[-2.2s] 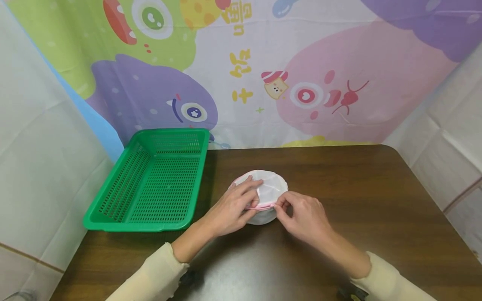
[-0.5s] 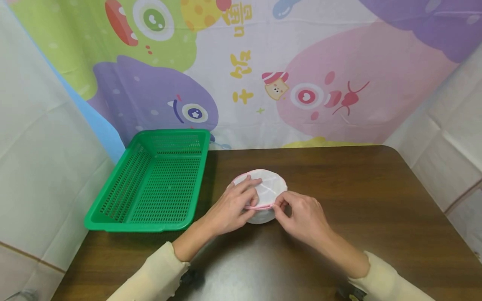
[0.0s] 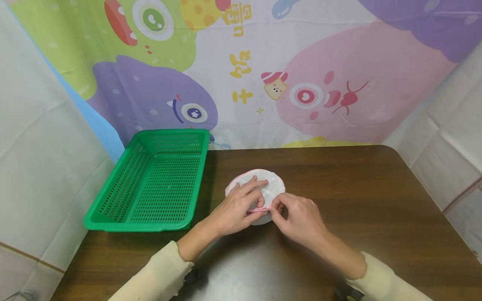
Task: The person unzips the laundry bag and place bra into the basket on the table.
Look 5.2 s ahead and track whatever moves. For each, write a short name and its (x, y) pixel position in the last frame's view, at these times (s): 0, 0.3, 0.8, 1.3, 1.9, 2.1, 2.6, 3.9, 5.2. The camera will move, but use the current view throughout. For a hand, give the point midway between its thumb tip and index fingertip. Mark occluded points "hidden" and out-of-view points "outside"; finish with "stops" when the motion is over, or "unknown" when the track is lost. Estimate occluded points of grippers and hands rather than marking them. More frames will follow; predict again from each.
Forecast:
white mesh laundry bag with pink zipper: (257, 196) (256, 196) (256, 196) (255, 197) (255, 197) (255, 197) (254, 198) (257, 197) (269, 196)
right hand: (270, 207) (272, 206) (274, 206) (269, 208) (275, 206) (273, 206) (268, 209) (281, 200) (298, 189)

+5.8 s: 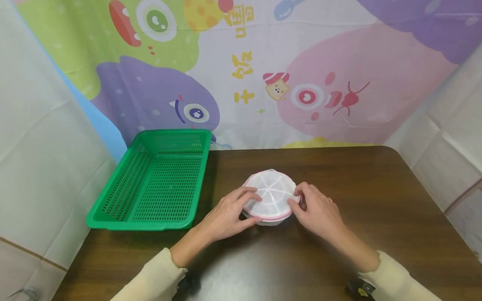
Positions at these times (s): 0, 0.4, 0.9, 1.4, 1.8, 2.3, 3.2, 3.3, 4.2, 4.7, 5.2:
left hand: (257, 207) (257, 202) (253, 204) (253, 205) (252, 206) (254, 213) (256, 217) (256, 216) (248, 191) (245, 187) (243, 184)
right hand: (288, 196) (287, 195) (284, 189) (285, 189) (287, 190) (288, 194) (288, 195) (288, 195) (285, 184) (290, 182) (290, 180)

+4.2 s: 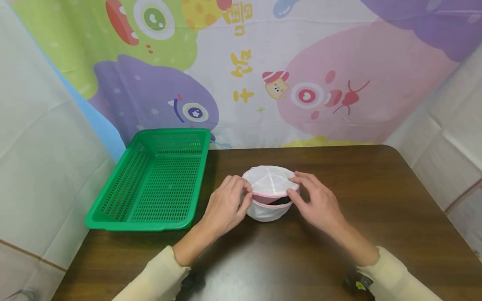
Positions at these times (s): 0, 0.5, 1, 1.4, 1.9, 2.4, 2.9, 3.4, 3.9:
right hand: (284, 184) (290, 182) (290, 180) (290, 171) (290, 161) (293, 158) (298, 163) (297, 173) (293, 171)

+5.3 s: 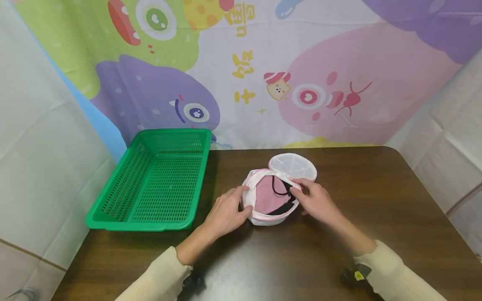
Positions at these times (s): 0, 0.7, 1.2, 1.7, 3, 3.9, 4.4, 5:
white mesh laundry bag with pink zipper: (273, 194) (281, 198) (283, 200) stops
left hand: (247, 195) (254, 202) (255, 204) (264, 196) (260, 195) (263, 194) (256, 193) (269, 193)
right hand: (286, 184) (294, 183) (296, 182) (300, 177) (297, 181) (293, 188) stops

